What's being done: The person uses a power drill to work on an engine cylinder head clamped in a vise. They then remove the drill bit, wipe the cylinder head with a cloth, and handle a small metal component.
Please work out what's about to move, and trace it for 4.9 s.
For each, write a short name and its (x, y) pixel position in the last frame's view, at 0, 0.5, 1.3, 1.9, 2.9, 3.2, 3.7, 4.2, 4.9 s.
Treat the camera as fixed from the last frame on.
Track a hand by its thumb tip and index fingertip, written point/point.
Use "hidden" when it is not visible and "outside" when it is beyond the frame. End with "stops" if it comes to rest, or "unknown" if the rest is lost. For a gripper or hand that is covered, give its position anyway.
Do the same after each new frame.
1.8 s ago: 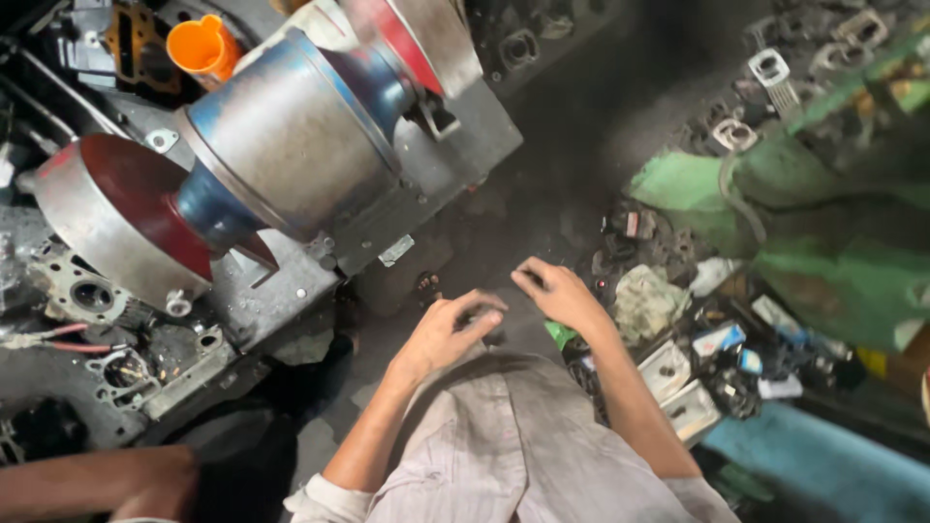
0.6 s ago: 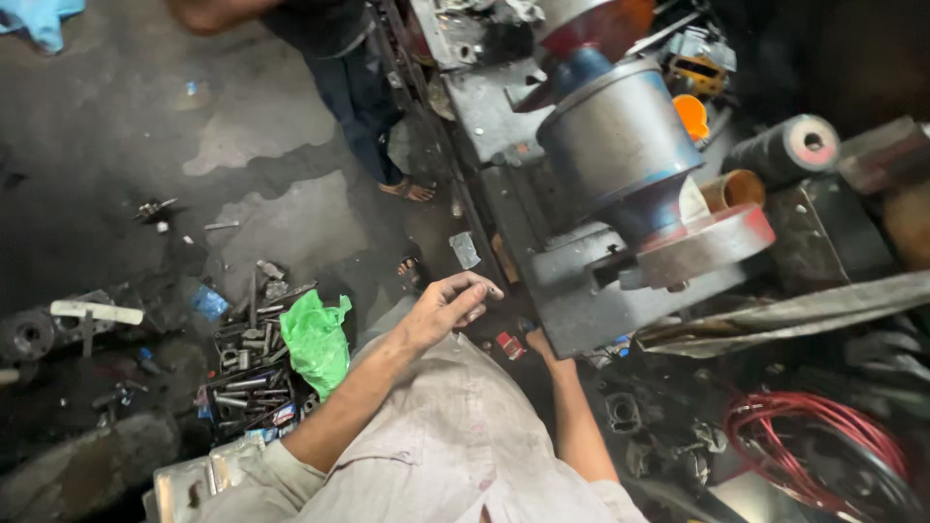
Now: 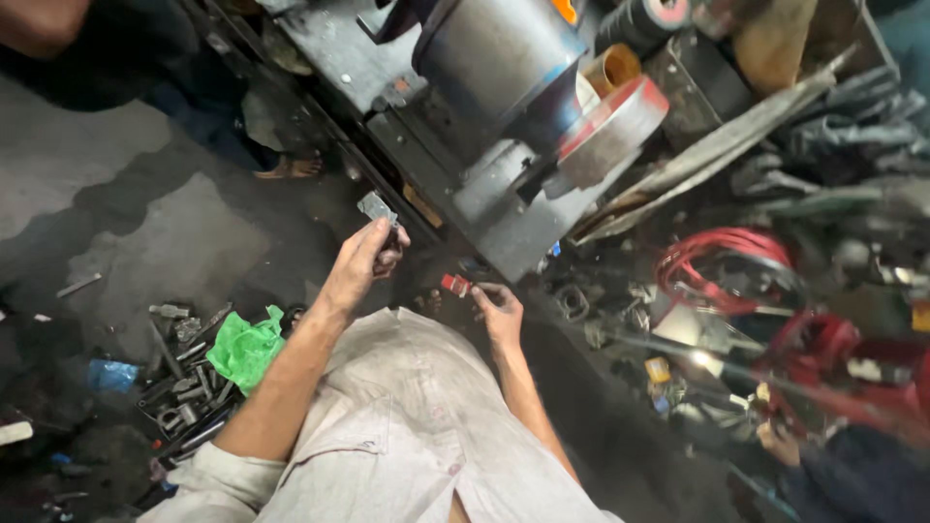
green rubber band: hidden (268, 286) outside outside outside outside outside outside outside
left hand: (382, 222)/(403, 244) (244, 313)/(259, 294) outside outside outside outside outside outside outside
right hand: (472, 283)/(477, 279) (277, 293)/(294, 273) outside outside outside outside outside outside outside

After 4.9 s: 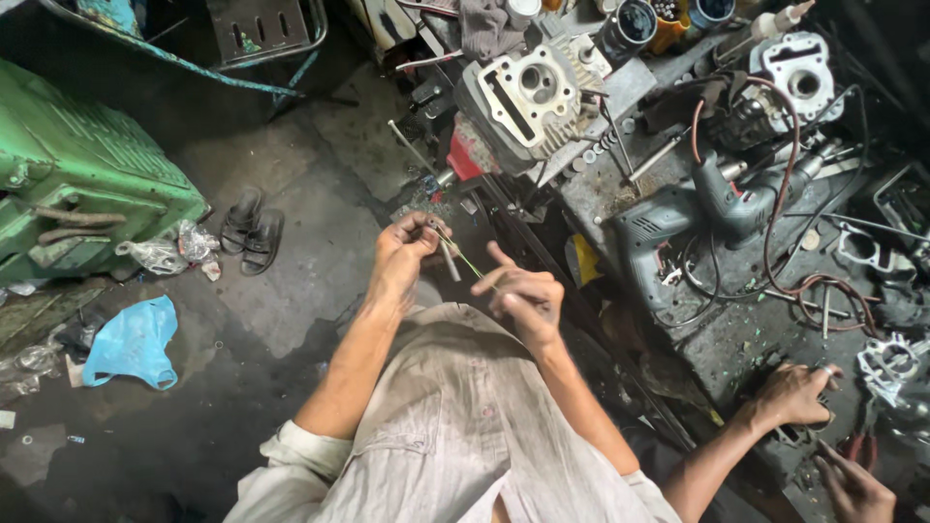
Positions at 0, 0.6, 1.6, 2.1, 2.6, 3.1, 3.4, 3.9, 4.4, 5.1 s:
green rubber band: (468, 263) hidden (458, 211) (458, 215) (458, 220) (444, 215) (435, 212) (413, 217) (414, 233) (422, 232)
small metal rod: (448, 257) hidden (441, 223) (438, 223) (434, 223) (431, 223) (408, 215) (376, 231) (419, 221) (404, 229)
left hand: (435, 228)/(439, 228) (460, 211)/(470, 210) (444, 211)/(446, 204) (442, 210)/(448, 184) (440, 230)/(441, 216) (429, 230)/(436, 214) (415, 213)/(414, 207) (388, 213)/(389, 201) (414, 226)/(419, 197) (415, 229)/(418, 218)
right hand: (503, 301)/(496, 302) (453, 261)/(458, 241) (453, 261)/(453, 241) (439, 276)/(435, 262) (442, 236)/(451, 202) (430, 231)/(440, 218) (506, 217)/(486, 211) (436, 270)/(432, 255) (405, 275)/(411, 264) (423, 267)/(431, 259)

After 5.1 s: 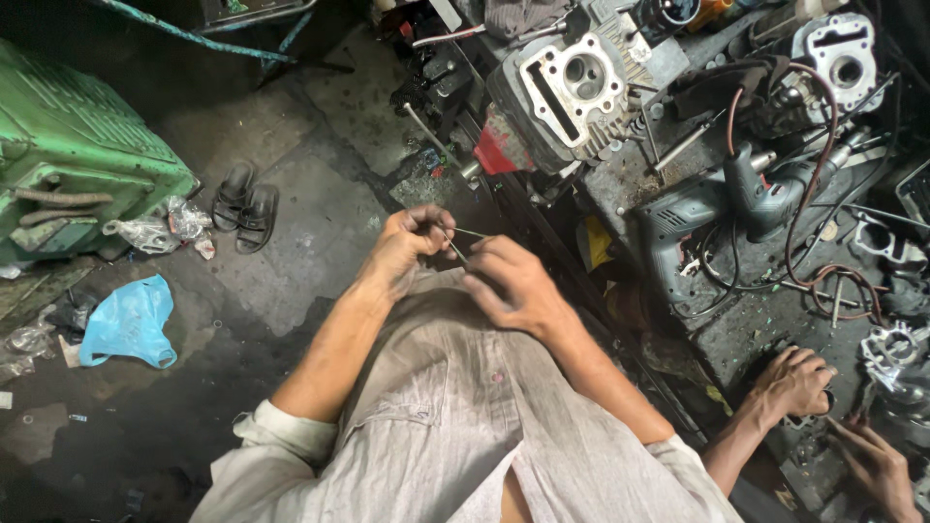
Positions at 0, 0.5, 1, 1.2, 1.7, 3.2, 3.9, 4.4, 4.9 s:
green rubber band: (461, 241) (474, 233) (487, 224) (485, 225) (480, 229) (487, 221) hidden hidden (477, 228)
small metal rod: (437, 235) hidden hidden hidden (450, 225) hidden (480, 239) (480, 230) (441, 237)
left hand: (449, 234)/(453, 224) (479, 272)/(474, 217) (455, 242)/(477, 231) (460, 246)/(463, 209) (450, 226)/(455, 225) (453, 241)/(482, 235) (477, 240)/(486, 232) (485, 244)/(490, 223) (447, 220)/(457, 221)
right hand: (466, 282)/(474, 274) (473, 277)/(476, 257) (534, 237)/(500, 205) (458, 280)/(458, 241) (509, 230)/(502, 238) (563, 223)/(506, 212) (485, 259)/(489, 245) (497, 238)/(492, 227) (505, 246)/(509, 243)

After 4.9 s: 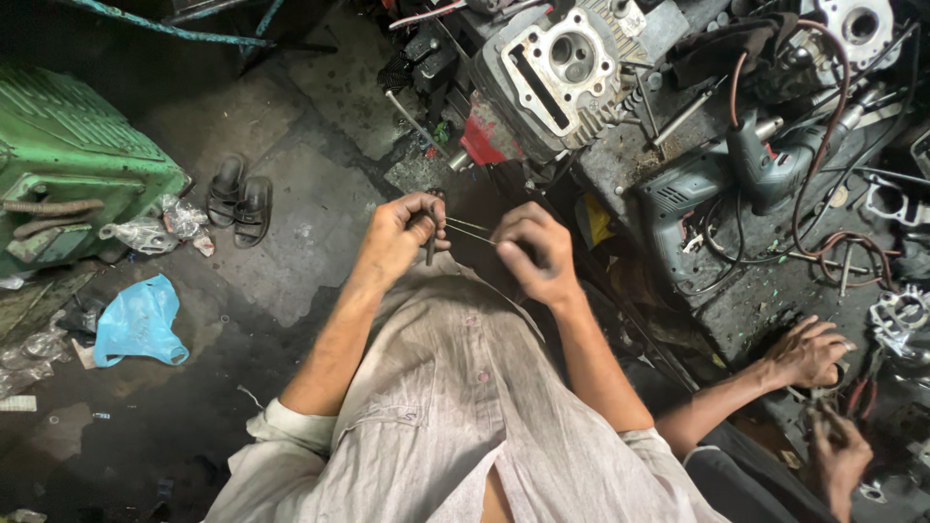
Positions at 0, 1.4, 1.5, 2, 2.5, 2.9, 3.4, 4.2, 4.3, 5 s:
green rubber band: (466, 228) hidden hidden (488, 239) (472, 246) hidden hidden hidden hidden hidden
small metal rod: (430, 238) hidden hidden hidden (450, 234) hidden hidden (521, 236) (572, 224) hidden
left hand: (435, 219)/(445, 220) (450, 235)/(469, 210) (460, 243)/(477, 232) (468, 250)/(474, 241) (463, 247)/(462, 228) (439, 236)/(454, 206) (455, 233)/(476, 221) (506, 247)/(497, 213) (515, 240)/(505, 205) (568, 130)/(586, 67)
right hand: (496, 247)/(500, 244) (459, 289)/(455, 248) (461, 288)/(455, 257) (530, 271)/(495, 226) (485, 283)/(486, 262) (484, 294)/(468, 241) (542, 258)/(498, 223) (536, 225)/(529, 216) (606, 211)/(590, 200) (571, 136)/(570, 126)

